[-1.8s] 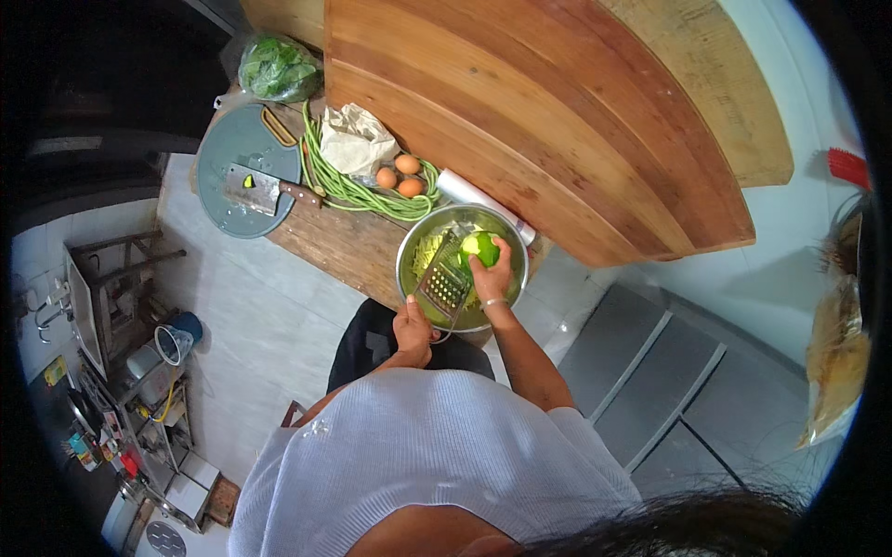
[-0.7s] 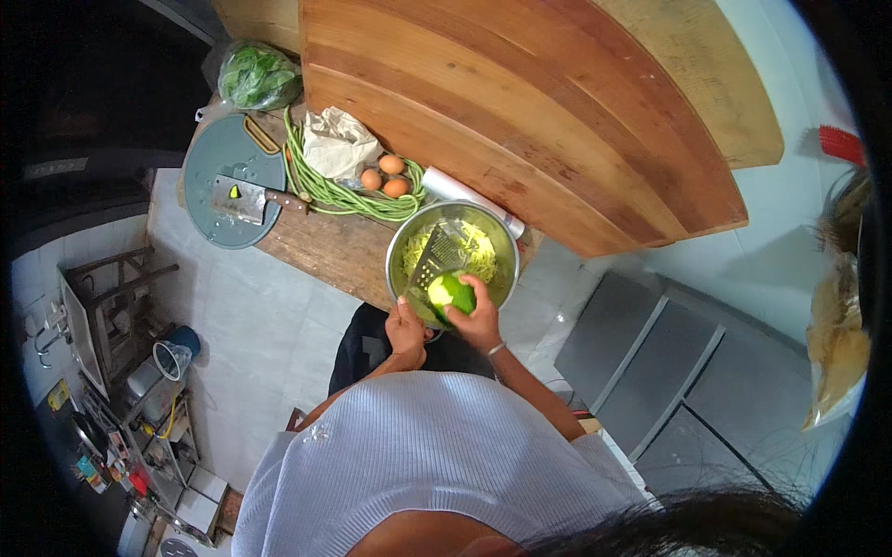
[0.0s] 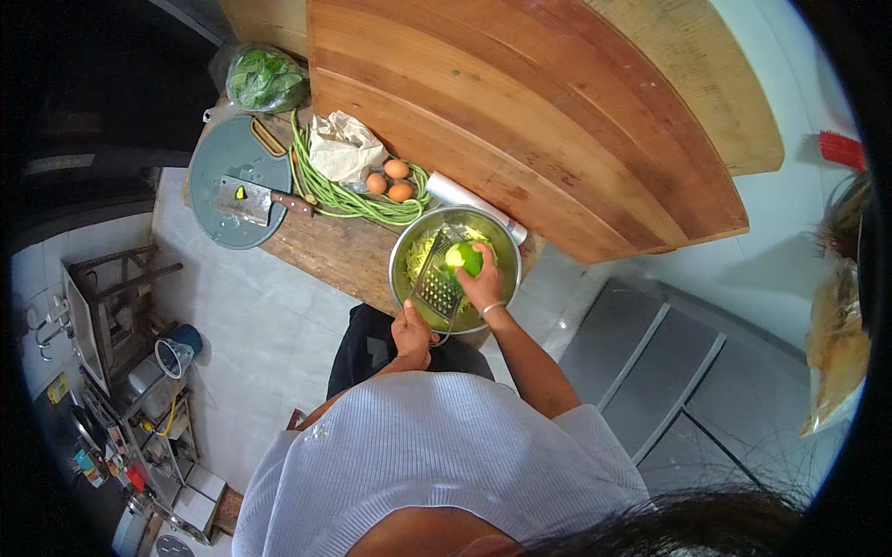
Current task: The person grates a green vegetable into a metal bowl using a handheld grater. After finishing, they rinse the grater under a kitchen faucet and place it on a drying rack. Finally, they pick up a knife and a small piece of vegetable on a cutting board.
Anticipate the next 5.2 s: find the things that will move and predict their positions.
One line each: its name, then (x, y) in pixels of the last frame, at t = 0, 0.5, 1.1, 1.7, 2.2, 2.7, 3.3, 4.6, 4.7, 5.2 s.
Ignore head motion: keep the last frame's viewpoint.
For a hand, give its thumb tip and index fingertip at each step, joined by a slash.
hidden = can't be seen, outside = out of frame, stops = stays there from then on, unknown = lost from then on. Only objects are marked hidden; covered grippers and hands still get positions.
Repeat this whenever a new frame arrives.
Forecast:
green zucchini piece: (464, 258) (479, 255) (468, 274) (449, 312) (450, 303) (464, 268) (445, 296) (466, 278) (442, 298) (454, 285)
flat metal grater: (440, 281) (446, 281) (440, 278) (435, 273) (432, 271) (433, 278) (423, 270) (435, 274) (442, 264) (430, 273)
left hand: (407, 300)/(421, 317) (418, 300)/(430, 321) (413, 299)/(424, 319) (403, 298)/(418, 318) (400, 299)/(412, 317) (400, 298)/(412, 317) (385, 298)/(397, 318) (399, 295)/(412, 308) (402, 295)/(416, 308) (396, 298)/(411, 312)
right hand: (460, 268)/(476, 245) (474, 262)/(487, 241) (466, 278)/(475, 254) (448, 322)/(452, 294) (450, 306)/(455, 281) (466, 269)/(482, 242) (451, 303)/(455, 286) (470, 273)/(474, 263) (450, 305)/(453, 284) (457, 286)/(463, 270)

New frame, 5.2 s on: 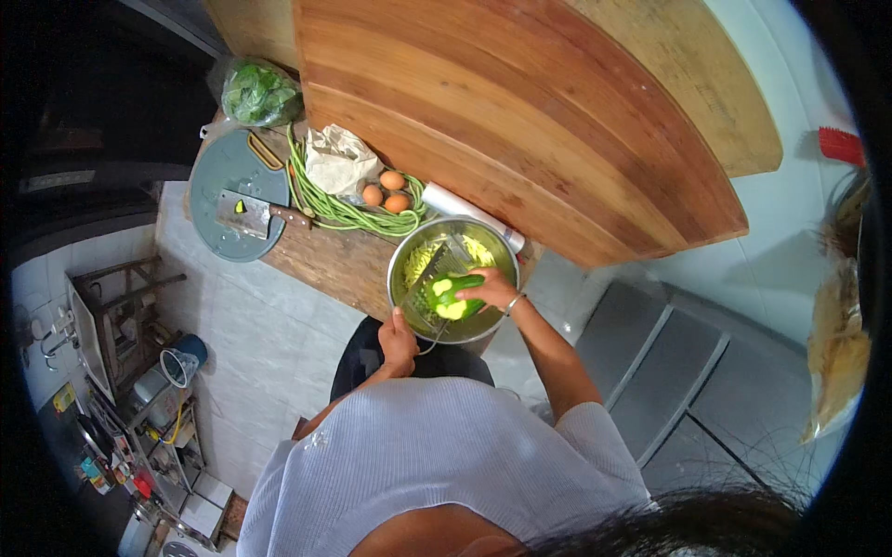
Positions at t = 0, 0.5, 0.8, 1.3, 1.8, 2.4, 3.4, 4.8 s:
green zucchini piece: (454, 294) (462, 276) (455, 296) (456, 298) (450, 318) (465, 291) (476, 281) (448, 303)
right hand: (458, 295)/(464, 279) (460, 277)/(469, 264) (460, 296)/(465, 278) (459, 296)/(467, 281) (455, 311)/(461, 298) (466, 290)/(478, 277) (471, 280)/(486, 268) (450, 298)/(461, 285)

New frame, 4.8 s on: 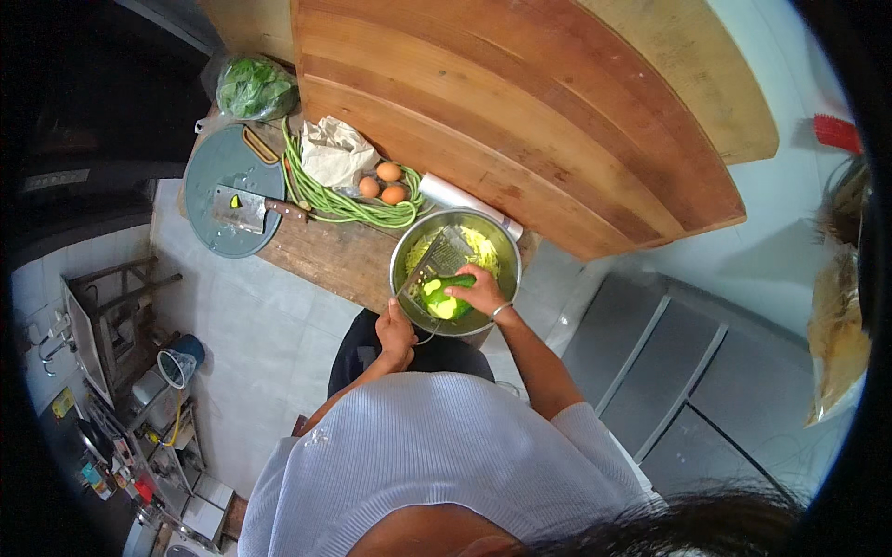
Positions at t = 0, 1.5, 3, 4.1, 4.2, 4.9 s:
green zucchini piece: (446, 295) (450, 312) (465, 280) (465, 279) (449, 313) (464, 274)
left hand: (393, 299)/(409, 314) (397, 295)/(411, 309) (408, 300)/(416, 313) stops
right hand: (448, 291)/(459, 278) (456, 300)/(464, 285) (466, 280)/(480, 272) (467, 279)/(480, 270) (455, 307)/(467, 293) (461, 279)/(474, 269)

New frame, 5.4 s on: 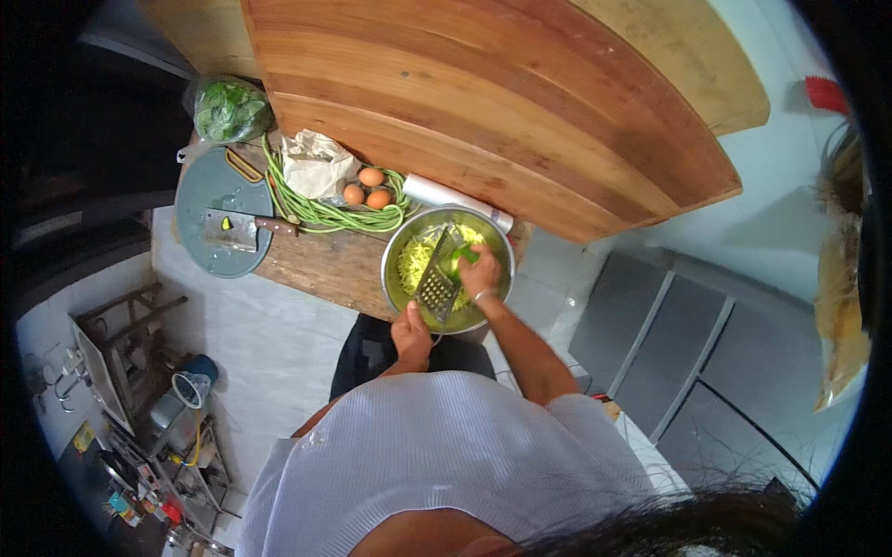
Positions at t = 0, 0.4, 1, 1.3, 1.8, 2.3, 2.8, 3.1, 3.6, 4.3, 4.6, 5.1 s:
green zucchini piece: (463, 258) (450, 270) (443, 304) (459, 239) (448, 304) (455, 309) (449, 302) (445, 311) (441, 290) (432, 299) (441, 280) (432, 287)
flat metal grater: (440, 280) (432, 281) (431, 270) (437, 277) (431, 271) (430, 271) (428, 271) (429, 271) (424, 271) stops
left hand: (408, 303)/(420, 316) (400, 303)/(415, 314) (399, 298)/(414, 312) (407, 301)/(421, 319) (399, 298)/(414, 311) (395, 296)/(410, 309) stops
right hand: (458, 263)/(470, 253) (446, 272)/(457, 260) (442, 301)/(454, 286) (457, 243)/(472, 236) (449, 300)/(454, 286) (458, 314)/(463, 297) (451, 296)/(456, 284) (446, 300)/(455, 293) (442, 279)/(455, 270) (429, 296)/(436, 280) (436, 274)/(445, 261) (429, 283)/(438, 270)

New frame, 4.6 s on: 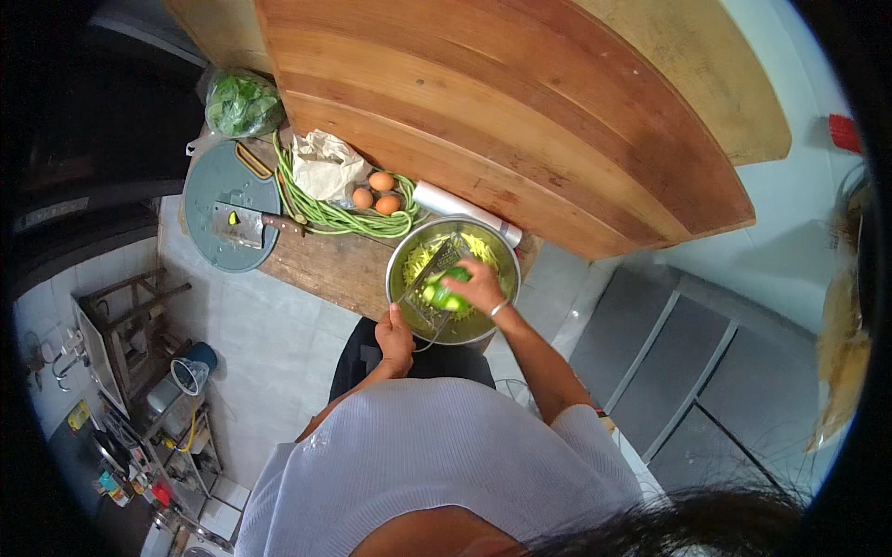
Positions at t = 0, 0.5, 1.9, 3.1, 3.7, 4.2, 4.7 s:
green zucchini piece: (447, 290) (438, 296) (449, 282) (447, 317) (451, 303) (465, 278) (471, 269)
right hand: (444, 283)/(454, 271) (435, 292)/(446, 279) (445, 277)/(457, 263) (446, 305)/(456, 290) (448, 294)/(462, 286) (457, 273)/(473, 272) (461, 265)/(478, 267)

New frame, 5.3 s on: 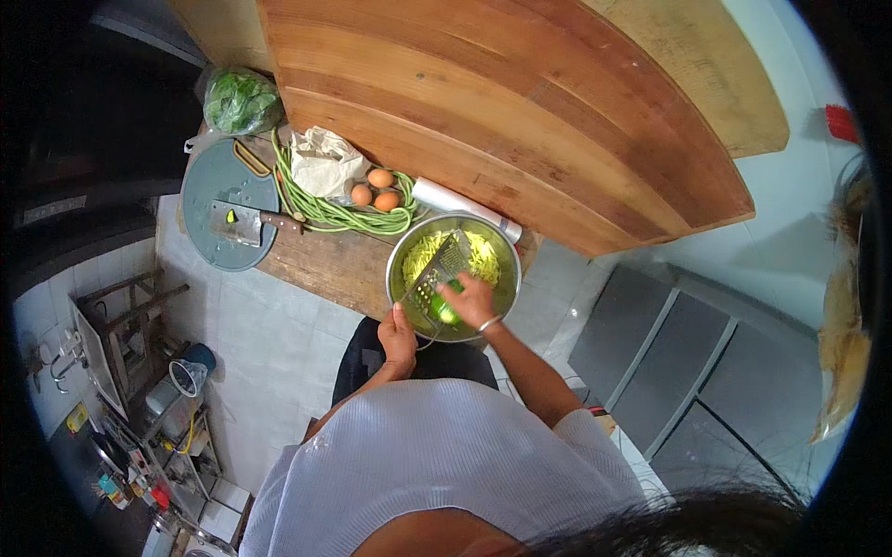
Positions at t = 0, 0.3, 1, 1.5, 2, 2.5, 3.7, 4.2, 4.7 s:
green zucchini piece: (446, 301) (463, 267) (439, 310) (447, 298) (443, 296) (463, 294) (457, 312) (468, 283) (468, 280)
flat metal grater: (435, 277) (434, 287) (433, 279) (435, 276) (432, 277) (438, 280) (445, 281) (446, 286) (449, 288)
left hand: (397, 306)/(410, 318) (393, 305)/(407, 319) (395, 305)/(408, 319) (397, 305)/(411, 320) (396, 306)/(410, 321) (400, 299)/(412, 316) (415, 304)/(425, 321) stops
right hand: (444, 283)/(462, 285) (455, 261)/(470, 261) (436, 291)/(451, 290) (446, 284)/(461, 284) (445, 277)/(460, 279) (463, 282)/(471, 269) (462, 293)/(469, 289) (471, 272)/(480, 270) (474, 265)/(481, 269)

